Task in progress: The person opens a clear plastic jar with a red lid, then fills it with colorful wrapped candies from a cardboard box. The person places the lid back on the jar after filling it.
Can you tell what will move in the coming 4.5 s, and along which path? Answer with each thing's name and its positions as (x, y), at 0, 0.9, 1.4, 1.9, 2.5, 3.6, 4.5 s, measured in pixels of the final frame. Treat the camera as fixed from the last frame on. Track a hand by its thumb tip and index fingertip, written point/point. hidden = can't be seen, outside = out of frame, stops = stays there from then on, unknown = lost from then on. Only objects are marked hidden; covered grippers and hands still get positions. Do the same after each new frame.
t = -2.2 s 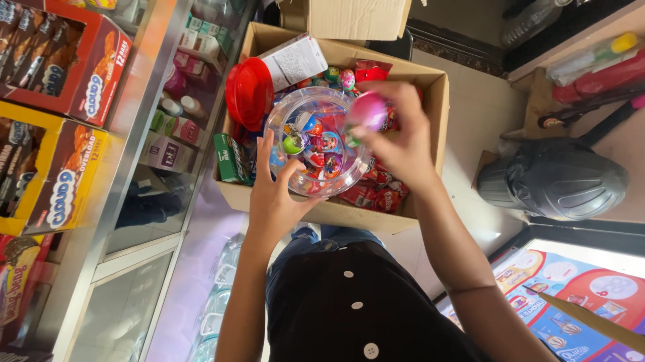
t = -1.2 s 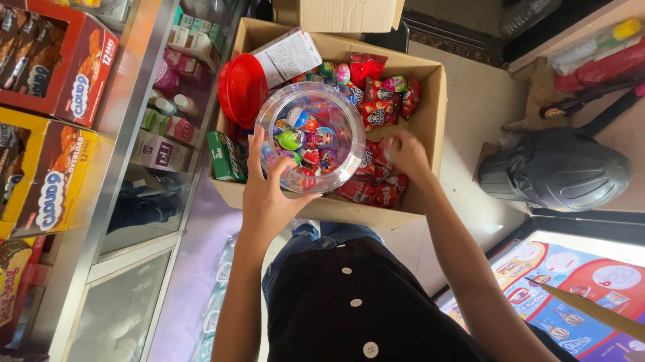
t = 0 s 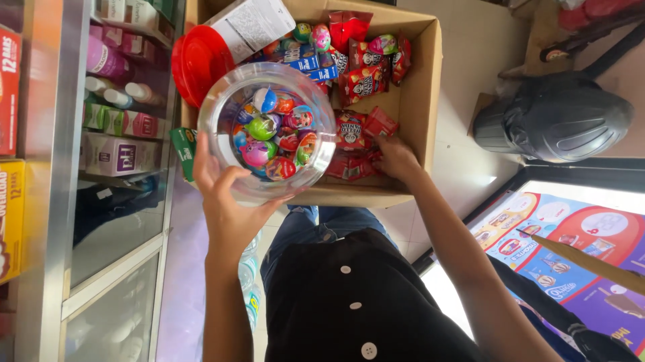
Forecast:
clear plastic jar: (268, 133) (236, 129) (237, 128) (258, 123) (359, 114) (350, 138) (352, 132)
red snack packet: (350, 131) (359, 126) (379, 142) (385, 112) hidden hidden hidden
magenta candy egg: (256, 153) (250, 149) (250, 148) (260, 140) hidden hidden hidden
green and pink candy egg: (382, 45) (382, 45) (382, 45) (398, 48) (430, 53) hidden hidden
pink patterned candy egg: (321, 37) (321, 37) (321, 37) (321, 37) (321, 37) (335, 24) hidden
green candy egg: (302, 32) (302, 32) (302, 32) (302, 32) (302, 32) (302, 32) (317, 28)
left hand: (292, 191)/(244, 168) (274, 193)/(203, 172) (278, 186)/(214, 172) (294, 182)/(239, 163) (375, 167)/(352, 150) (369, 188)/(346, 175) (370, 185)/(344, 168)
right hand: (375, 163)/(375, 137) (347, 161)/(345, 129) (375, 167)/(362, 154) (399, 76)/(391, 52) (437, 45)/(429, 29) (336, 38)/(329, 6) (330, 42)/(311, 17)

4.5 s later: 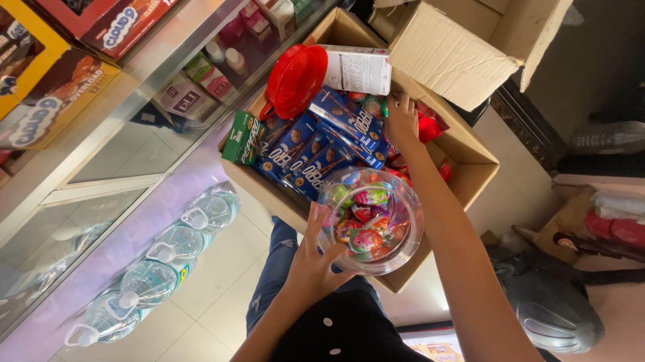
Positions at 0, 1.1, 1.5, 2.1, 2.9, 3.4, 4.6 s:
clear plastic jar: (369, 219) (372, 244) (377, 259) (399, 270) (377, 251) (384, 243) (387, 229)
bunch of blue Pepero boxes: (348, 121) (334, 122) (391, 128) (329, 193) (337, 182) stops
orange and white candy egg: hidden (363, 112) (363, 112) (363, 112) (355, 119) (415, 135) hidden
left hand: (356, 273)/(344, 247) (346, 299)/(340, 288) (354, 310)/(356, 307) (375, 334)/(385, 297) (353, 310)/(351, 287) (359, 302)/(358, 261) unknown
right hand: (392, 123)/(389, 95) (346, 162)/(358, 113) (409, 159)/(425, 124) (363, 200)/(340, 175) (360, 138)/(350, 118) (409, 148)/(410, 128) (399, 151)/(393, 136)

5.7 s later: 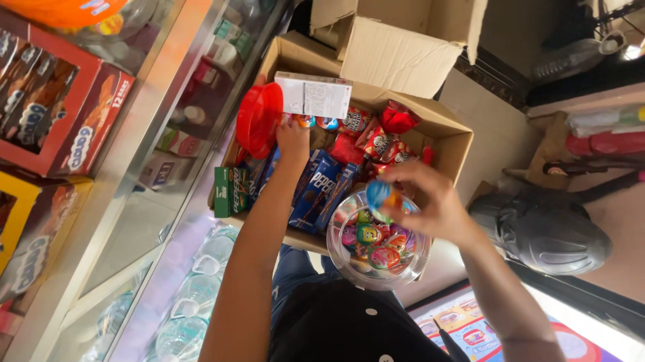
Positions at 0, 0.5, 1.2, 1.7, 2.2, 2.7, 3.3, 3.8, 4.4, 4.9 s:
clear plastic jar: (379, 239) (394, 239) (415, 182) (417, 178) (415, 174) (406, 174) (402, 168) (402, 168) (406, 169) (408, 173)
white Pepero box: (313, 96) (313, 96) (327, 90) (322, 125) (326, 163) (316, 180) stops
blue and red candy egg: hidden hidden hidden (330, 107) (330, 107) (346, 100) (376, 84) hidden hidden hidden
orange and blue candy egg: hidden hidden hidden hidden (309, 113) hidden hidden hidden (327, 102) hidden
left hand: (303, 131)/(301, 131) (322, 143)/(318, 119) (333, 104)/(335, 84) (304, 105)/(306, 103) (296, 192)/(297, 165) (325, 121)/(330, 104) (383, 102)/(378, 73) (347, 95)/(345, 85) (338, 111)/(333, 94) (429, 160)/(443, 128)
right hand: (381, 206)/(381, 174) (415, 219)/(421, 191) (450, 162)/(464, 147) (449, 160)/(460, 144) (451, 158)/(461, 141) (437, 152)/(448, 136) (431, 147)/(440, 129) (432, 147)/(442, 130) (434, 148)/(443, 132) (438, 155)/(444, 136)

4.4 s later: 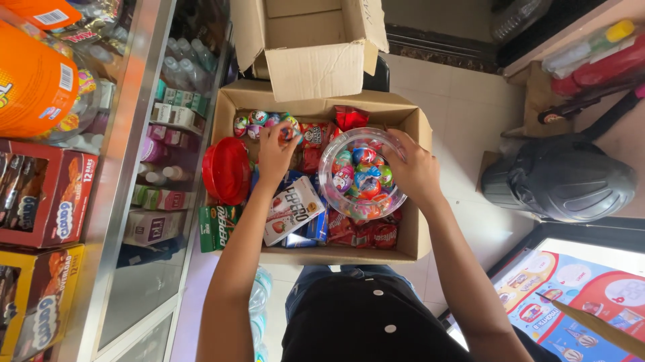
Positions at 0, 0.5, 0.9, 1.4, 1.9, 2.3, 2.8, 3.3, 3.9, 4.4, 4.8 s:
clear plastic jar: (365, 174) (369, 177) (359, 175) (360, 175) (359, 179) (357, 176) (357, 174) (363, 174) (352, 172) stops
yellow-green candy egg: (289, 121) (289, 121) (283, 124) (281, 131) (322, 160) (369, 193) (369, 186) stops
pink and teal candy egg: (263, 122) (263, 122) (263, 122) (263, 122) (263, 122) (260, 131) (273, 137) hidden hidden hidden hidden
white and teal candy egg: (259, 118) (259, 118) (259, 118) (259, 118) (259, 118) (259, 118) (259, 118) (259, 118) (254, 120) (273, 127) hidden
left hand: (298, 139)/(289, 125) (368, 163)/(366, 132) (290, 138)/(297, 124) (285, 135)/(276, 121) (361, 188)/(359, 155) (272, 148)/(270, 136) (277, 140)/(270, 127) (373, 179)/(370, 134) (260, 128)/(262, 115) (288, 132)/(276, 117) (346, 166)/(341, 135)
right hand: (384, 148)/(390, 130) (391, 152)/(392, 133) (380, 148)/(386, 131) (379, 150)/(386, 131) (374, 153)/(381, 135) (377, 150)/(382, 134) (377, 148)/(383, 132) (380, 149)/(384, 132) (374, 146)/(379, 129) stops

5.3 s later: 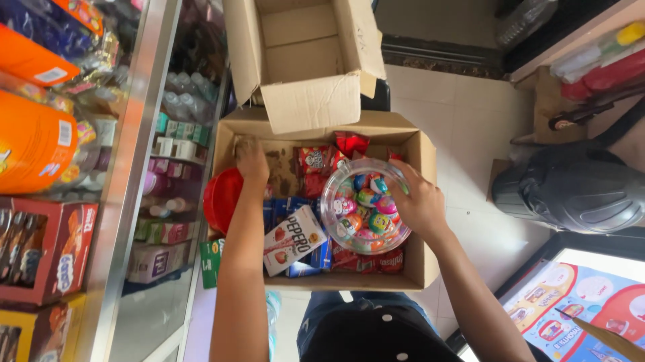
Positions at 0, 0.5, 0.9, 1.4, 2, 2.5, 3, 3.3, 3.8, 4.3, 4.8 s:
clear plastic jar: (367, 206) (365, 204) (368, 208) (372, 207) (373, 206) (375, 206) stops
red jar lid: (222, 199) (222, 199) (222, 199) (222, 199) (222, 199) (222, 199) (252, 168) (274, 152) (270, 147) (281, 155) (281, 155)
green, red and white candy egg: (261, 151) (276, 149) (363, 211) hidden hidden hidden hidden hidden hidden hidden hidden
pink and white candy egg: (260, 177) (260, 177) (260, 177) (282, 176) (310, 175) (362, 192) (360, 192) (362, 192) (363, 190) (365, 193) hidden
left hand: (259, 150)/(254, 132) (280, 155)/(275, 139) (359, 206)/(354, 177) (271, 173)/(272, 165) (321, 184)/(305, 157) (250, 189)/(225, 167) (232, 161)/(234, 142) (244, 139)/(263, 115) (266, 148)/(253, 146) (257, 186)/(259, 180) (350, 208)/(343, 183)
right hand: (389, 178)/(394, 160) (387, 178)/(392, 160) (386, 181)/(391, 162) (391, 181)/(396, 163) (394, 181)/(399, 163) (397, 183)/(402, 165) (398, 183)/(405, 165) stops

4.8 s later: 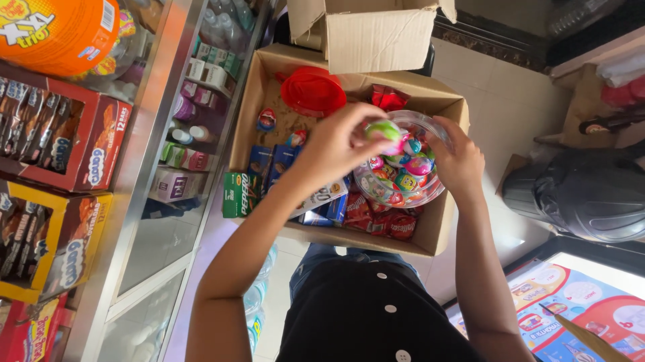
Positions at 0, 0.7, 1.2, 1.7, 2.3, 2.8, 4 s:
clear plastic jar: (401, 160) (399, 159) (398, 157) (403, 163) (405, 162) (406, 169) (443, 232)
red and white candy egg: (296, 138) (298, 138) (378, 115) hidden hidden hidden hidden
lime and pink candy egg: (383, 135) (397, 154) (398, 152) (392, 156) (394, 154) (393, 159) hidden
dark blue and red candy egg: (266, 120) (266, 120) (266, 120) (279, 117) (295, 114) hidden (472, 319)
left hand: (386, 141)/(381, 116) (305, 144)/(298, 140) (376, 124)/(367, 97) (291, 114)/(291, 107) (307, 118)/(297, 103) (408, 178)/(420, 143) (377, 283)/(316, 245)
right hand: (429, 136)/(438, 120) (426, 135)/(432, 119) (424, 133)/(432, 118) (430, 139)/(436, 124) (433, 138)/(441, 123) (436, 147)/(444, 130) (581, 215)/(570, 220)

